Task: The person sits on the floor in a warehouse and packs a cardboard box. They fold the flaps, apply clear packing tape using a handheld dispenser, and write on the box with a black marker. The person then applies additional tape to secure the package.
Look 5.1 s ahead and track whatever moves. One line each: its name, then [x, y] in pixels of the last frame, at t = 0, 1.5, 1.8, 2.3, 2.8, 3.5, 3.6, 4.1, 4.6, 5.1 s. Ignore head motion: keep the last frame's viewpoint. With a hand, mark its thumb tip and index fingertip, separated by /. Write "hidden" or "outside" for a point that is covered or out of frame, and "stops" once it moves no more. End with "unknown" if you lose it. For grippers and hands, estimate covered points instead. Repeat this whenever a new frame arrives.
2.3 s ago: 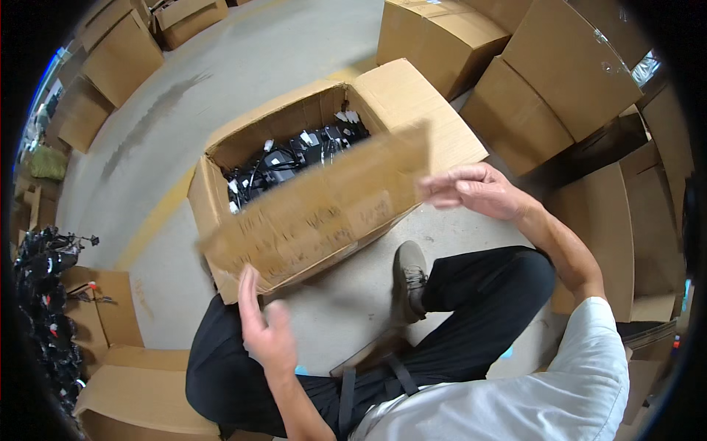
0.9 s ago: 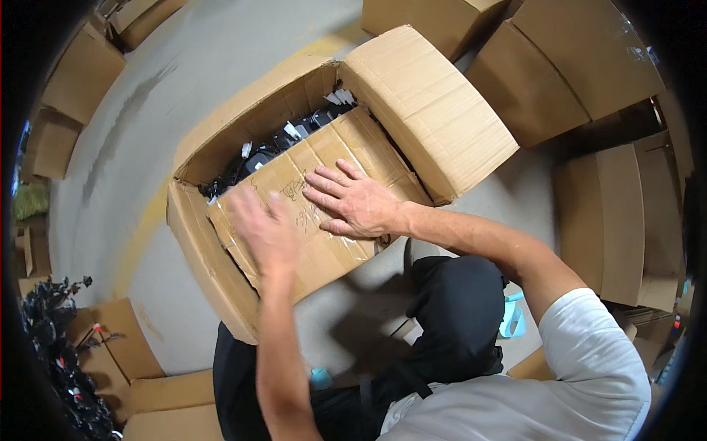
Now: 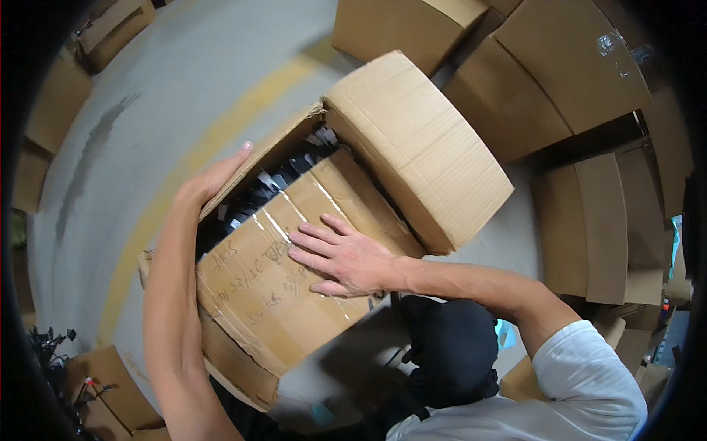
cardboard box with white label: [309, 232] [311, 229] [313, 235] [291, 241] [303, 248] [299, 247] [288, 239] [302, 243] [302, 244] [285, 249]
left hand: [250, 144]/[242, 158] [269, 158]/[242, 146] [282, 179]/[260, 151] [244, 197]/[227, 190] [213, 199]/[210, 212] [227, 183]/[214, 197] [241, 207]/[215, 201] [262, 221]/[230, 205] [295, 222]/[260, 202] [310, 282]/[274, 275]
right hand: [315, 288]/[295, 251] [323, 294]/[323, 277] [336, 312]/[346, 298] [273, 148]/[288, 141] [259, 163]/[280, 158] [244, 155]/[268, 154] [239, 163]/[260, 152] [358, 317]/[331, 293] [370, 321]/[336, 296] [319, 293]/[300, 250]

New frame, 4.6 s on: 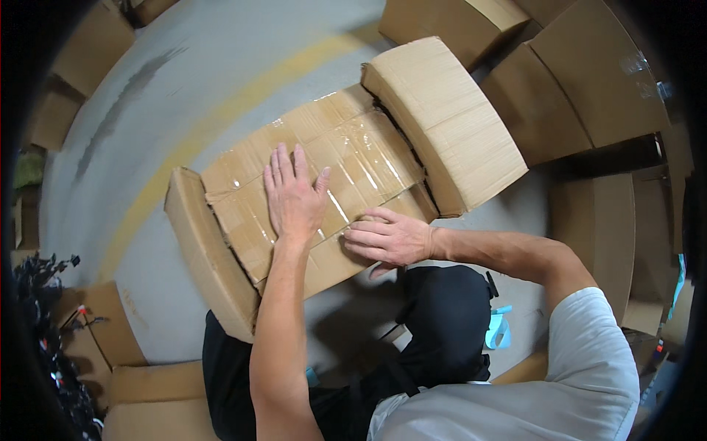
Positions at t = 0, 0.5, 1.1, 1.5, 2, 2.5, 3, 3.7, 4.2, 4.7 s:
cardboard box with white label: [326, 187] [310, 189] [312, 196] [307, 200] [328, 179] [332, 181] [336, 178] [306, 203] [313, 199] [313, 205]
left hand: [323, 167]/[294, 144] [326, 227]/[293, 214] [288, 324]/[289, 317] [306, 274]/[261, 249] [368, 326]/[363, 314] [317, 214]/[289, 192] [379, 138]/[350, 110] [374, 151]/[362, 131] [410, 241]/[403, 218] [419, 238]/[394, 209]
right hand: [376, 276]/[349, 241] [334, 233]/[324, 193] [248, 243]/[225, 202] [258, 242]/[234, 204] [250, 229]/[233, 201] [388, 149]/[378, 119] [453, 131]/[443, 118] [332, 127]/[345, 91] [315, 133]/[330, 96] [304, 113]/[319, 80]

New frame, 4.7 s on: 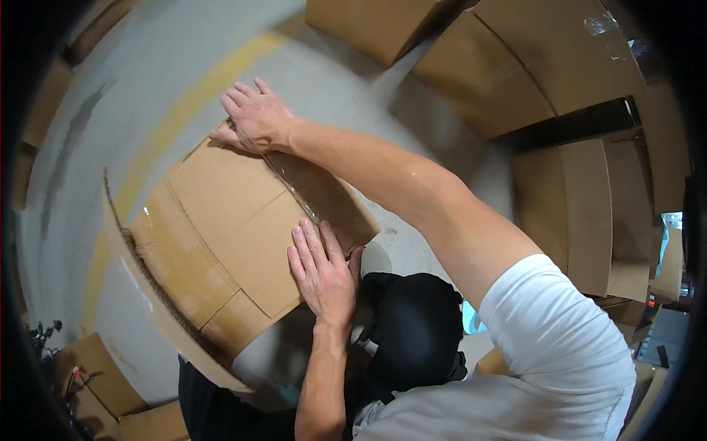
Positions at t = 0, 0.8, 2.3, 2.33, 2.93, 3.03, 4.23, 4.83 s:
cardboard box with white label: [237, 237] [224, 234] [255, 229] [251, 218] [276, 208] [304, 218] [178, 281] [246, 229]
orange and blue tape dispenser: [453, 348] [453, 348] [453, 348] [453, 348] [444, 350] [447, 345] [214, 372] [196, 244]
left hand: [358, 249]/[323, 223] [122, 326]/[125, 295] [204, 246]/[172, 219] [208, 243]/[177, 215] [226, 247]/[207, 220] [267, 269]/[250, 236] [146, 316]/[161, 314] [194, 158]/[195, 158]
right hand: [212, 137]/[227, 94] [216, 203]/[204, 154] [356, 236]/[336, 221] [399, 233]/[385, 221] [421, 353]/[427, 357] [429, 349]/[433, 352] [242, 400]/[243, 354] [199, 264]/[232, 260]

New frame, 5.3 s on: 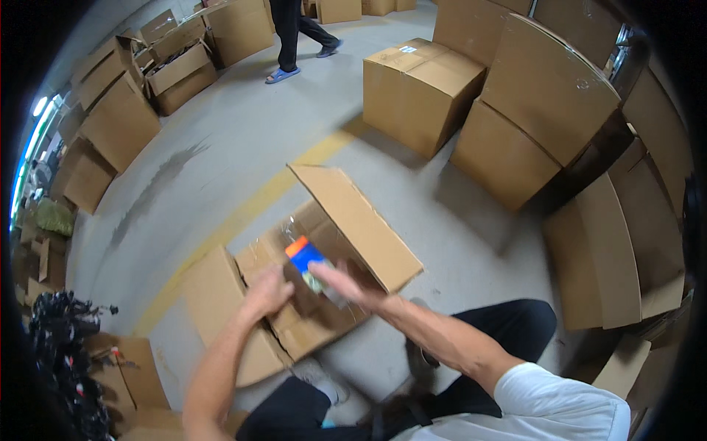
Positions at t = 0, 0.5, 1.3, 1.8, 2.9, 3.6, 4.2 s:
cardboard box with white label: [298, 270] [310, 284] [326, 260] [310, 286] [311, 276] [310, 272] [321, 273]
orange and blue tape dispenser: [309, 265] [406, 388] [395, 347] [438, 317] [364, 261] [351, 256] [372, 238]
left hand: [289, 289]/[274, 273] [328, 334]/[313, 295] [355, 317]/[351, 301] [310, 354]/[310, 355] [280, 336]/[246, 331] [320, 326]/[281, 316] [278, 291]/[246, 290]
right hand: [309, 270]/[309, 280] [411, 390]/[415, 387] [384, 320]/[394, 325] [432, 313]/[447, 309] [362, 259]/[380, 249] [356, 259]/[372, 250] [389, 225]/[401, 232]

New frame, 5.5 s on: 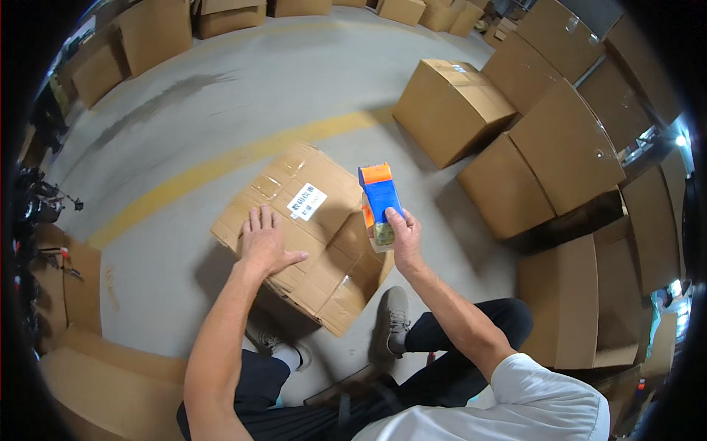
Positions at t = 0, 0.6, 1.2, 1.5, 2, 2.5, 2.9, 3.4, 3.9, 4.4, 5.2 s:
cardboard box with white label: [307, 237] [305, 241] [305, 241] [310, 245] [329, 233] [307, 246] [301, 217] [296, 215] [304, 225] [308, 218] [309, 221]
orange and blue tape dispenser: [380, 205] [304, 192] [299, 173] [308, 171] [305, 181] [304, 180] [299, 160] [345, 285] [367, 363] [342, 317] [447, 366]
left hand: [304, 255]/[272, 213] [262, 171]/[276, 185] [218, 156]/[217, 162] [252, 199]/[251, 200] [350, 300]/[328, 282] [285, 310]/[301, 294] [311, 284]/[272, 248] [306, 275]/[294, 240] [322, 285]/[313, 238] [312, 278]/[330, 256] [266, 291]/[273, 256]
right hand: [389, 211]/[377, 216] [321, 188]/[313, 202] [308, 183]/[316, 200] [313, 185]/[320, 205] [301, 183]/[309, 202] [306, 177]/[310, 196] [293, 159]/[295, 179] [336, 289]/[337, 298] [365, 371]/[370, 372] [332, 309]/[329, 325] [426, 376]/[435, 375]

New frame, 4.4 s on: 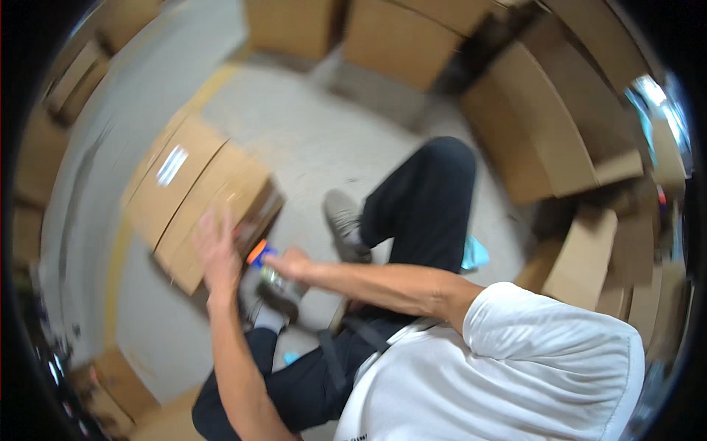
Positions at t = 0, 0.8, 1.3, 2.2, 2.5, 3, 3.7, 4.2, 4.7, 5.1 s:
cardboard box with white label: [199, 198] [193, 203] [185, 207] [185, 207] [185, 207] [182, 202] [190, 196] [185, 196] [182, 199] [180, 200]
orange and blue tape dispenser: [267, 262] [426, 242] [415, 249] stops
black marker: hidden [433, 203] [423, 210] [163, 360] [192, 184] [228, 153] [122, 217] [124, 236] [131, 202] [129, 214]
black marker cap: hidden hidden hidden [173, 310] [95, 305] [155, 244] [158, 257] [158, 254] [158, 251] [156, 248]
left hand: [226, 246]/[223, 217] [182, 289]/[168, 258] [188, 344]/[161, 316] [141, 323]/[153, 301] [92, 311]/[94, 297] [155, 237]/[157, 242] [159, 247]/[160, 254] [167, 238]/[153, 244] [157, 244]/[157, 249] [155, 242]/[153, 245]
right hand: [261, 260]/[275, 273] [415, 262]/[425, 255] [430, 210]/[430, 204] [214, 315]/[228, 317] [221, 193]/[217, 179] [249, 159]/[246, 148] [147, 242]/[135, 229] [141, 250]/[131, 244] [141, 209]/[140, 204] [142, 220]/[139, 217]

